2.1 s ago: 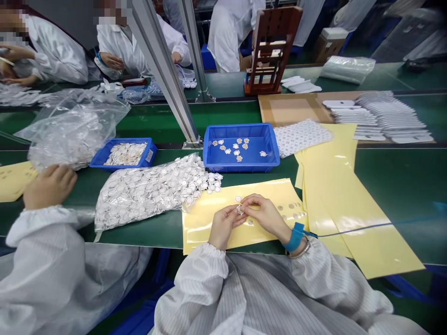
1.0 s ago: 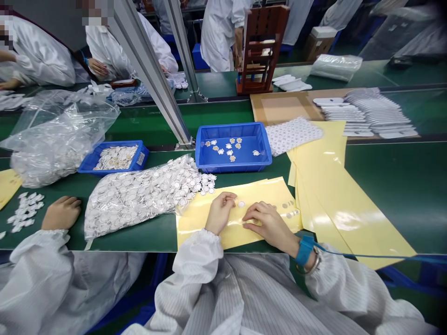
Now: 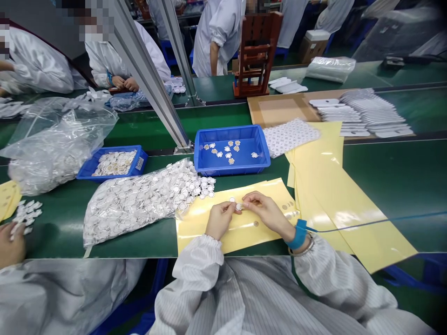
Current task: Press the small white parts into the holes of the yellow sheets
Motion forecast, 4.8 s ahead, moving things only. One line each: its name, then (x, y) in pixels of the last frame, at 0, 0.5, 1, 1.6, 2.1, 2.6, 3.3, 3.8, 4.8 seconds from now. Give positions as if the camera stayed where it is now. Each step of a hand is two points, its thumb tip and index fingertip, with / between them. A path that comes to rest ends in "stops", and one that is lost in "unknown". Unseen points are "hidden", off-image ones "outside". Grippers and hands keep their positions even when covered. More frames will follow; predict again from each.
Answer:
small white flower-shaped part: (232, 199) (232, 199) (232, 199) (232, 199) (231, 200) (243, 207) (244, 208) (243, 207) hidden
left hand: (237, 203)/(241, 210) (238, 203)/(242, 208) (238, 202)/(241, 211) (225, 197)/(226, 199) (230, 198)/(231, 203) (244, 205)/(242, 216) (245, 207)/(243, 219) (244, 202)/(243, 213) (212, 197)/(211, 195)
right hand: (244, 203)/(246, 206) (240, 203)/(242, 206) (238, 205)/(241, 202) (255, 218)/(255, 216) (256, 222)/(257, 222) (251, 207)/(253, 208) (245, 205)/(247, 207) (242, 208)/(244, 208) (268, 217)/(269, 220)

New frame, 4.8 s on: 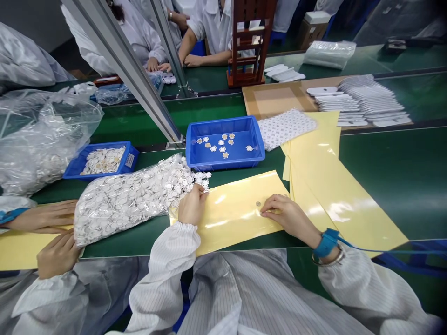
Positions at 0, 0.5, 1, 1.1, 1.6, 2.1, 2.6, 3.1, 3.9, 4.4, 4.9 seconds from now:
small white flower-shaped part: hidden (208, 194) (208, 198) (207, 197) (208, 201) (233, 198) (234, 199) (235, 199) (235, 197) hidden hidden
left hand: (205, 193)/(204, 191) (208, 194)/(205, 195) (204, 194)/(208, 193) (207, 197)/(208, 194) (211, 202)/(207, 199) (233, 197)/(235, 201) (233, 198)/(235, 206) (234, 197)/(233, 209) (234, 196)/(234, 206) (207, 190)/(212, 193) (197, 193)/(195, 190)
right hand: (261, 211)/(263, 214) (262, 211)/(266, 213) (234, 204)/(232, 201) (231, 204)/(228, 202) (233, 203)/(231, 201) (232, 200)/(234, 187) (237, 193)/(240, 195) (236, 194)/(238, 196) (233, 197)/(234, 195) (247, 190)/(243, 190) (258, 203)/(259, 204)

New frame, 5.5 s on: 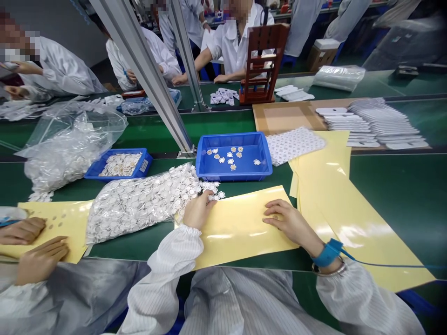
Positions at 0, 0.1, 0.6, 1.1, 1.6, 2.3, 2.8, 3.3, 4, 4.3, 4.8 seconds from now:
small white flower-shaped part: (215, 197) (215, 196) (226, 203) (241, 213) (241, 212) (231, 205) hidden hidden hidden hidden hidden
small white flower-shaped part: hidden hidden hidden hidden hidden hidden hidden (240, 208) (250, 213) stops
left hand: (214, 200)/(213, 194) (215, 199)/(217, 194) (210, 192)/(210, 193) (241, 209)/(240, 218) (240, 208)/(240, 217) (232, 198)/(230, 209) (208, 197)/(205, 195) (239, 204)/(234, 208) (249, 210)/(244, 213) stops
right hand: (265, 218)/(266, 217) (265, 218)/(267, 219) (262, 206)/(266, 209) (242, 209)/(245, 211) (241, 210)/(244, 211) (243, 208)/(241, 208) (277, 210)/(277, 209) (276, 215)/(278, 216) (261, 209)/(262, 211) (250, 210)/(252, 212) (250, 210)/(251, 210)

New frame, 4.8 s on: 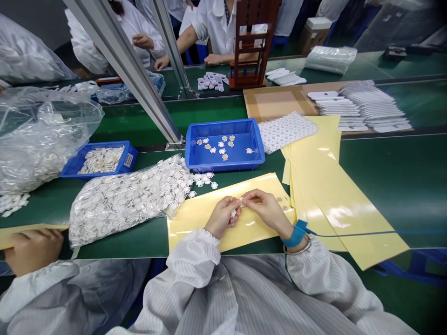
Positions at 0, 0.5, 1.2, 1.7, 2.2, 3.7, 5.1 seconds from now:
small white flower-shaped part: hidden hidden hidden hidden (211, 178) (248, 206) (248, 206)
left hand: (242, 201)/(237, 204) (244, 200)/(239, 206) (207, 150)/(211, 152) (213, 179)/(216, 174) (213, 181)/(212, 178) (251, 205)/(250, 207) (251, 204)/(248, 207)
right hand: (243, 200)/(244, 200) (241, 203)/(245, 199) (255, 182)/(252, 182) (263, 213)/(260, 215) (278, 206)/(274, 207) (250, 206)/(250, 205) (251, 204)/(252, 204)

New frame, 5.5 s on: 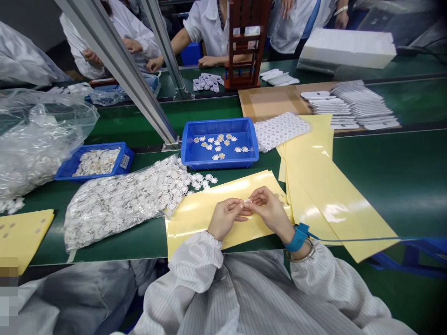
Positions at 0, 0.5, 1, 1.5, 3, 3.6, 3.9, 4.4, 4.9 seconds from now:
small white flower-shaped part: (247, 202) (244, 158) hidden hidden hidden hidden hidden hidden hidden
left hand: (250, 203)/(248, 206) (205, 187)/(207, 186) (214, 181)/(209, 183) (242, 200)/(238, 200) (247, 194)/(244, 196) (248, 193)/(245, 196) (250, 195)/(245, 197) (213, 180)/(215, 180) (215, 180)/(216, 182)
right hand: (245, 202)/(250, 197) (249, 163)/(246, 156) (278, 194)/(278, 194) (276, 196)/(278, 193) (248, 194)/(249, 196) (248, 195)/(248, 196) (246, 196)/(249, 196) (272, 194)/(269, 193) (282, 202)/(280, 204)

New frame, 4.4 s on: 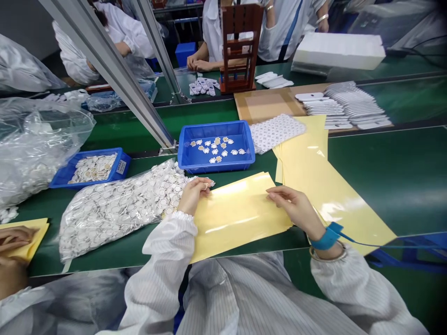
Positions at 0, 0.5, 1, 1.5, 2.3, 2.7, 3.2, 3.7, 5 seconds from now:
yellow backing sheet: (232, 215) (232, 215) (232, 215) (232, 215) (232, 215) (232, 215) (225, 219) (231, 224) (312, 186)
small white flower-shaped part: hidden hidden (246, 202) (246, 201) (246, 203) (246, 192) hidden hidden hidden
left hand: (210, 184)/(213, 184) (212, 183)/(213, 186) (248, 202)/(249, 212) (250, 202)/(250, 211) (250, 203)/(251, 211) (250, 191)/(251, 200) (211, 141)/(210, 138) (195, 190)/(199, 189) (204, 185)/(206, 186)
right hand: (269, 196)/(266, 195) (279, 204)/(278, 206) (279, 205)/(280, 207) (252, 199)/(253, 200) (247, 200)/(249, 201) (248, 190)/(246, 192) (238, 194)/(235, 180) (264, 204)/(262, 204) (238, 216)/(238, 217)

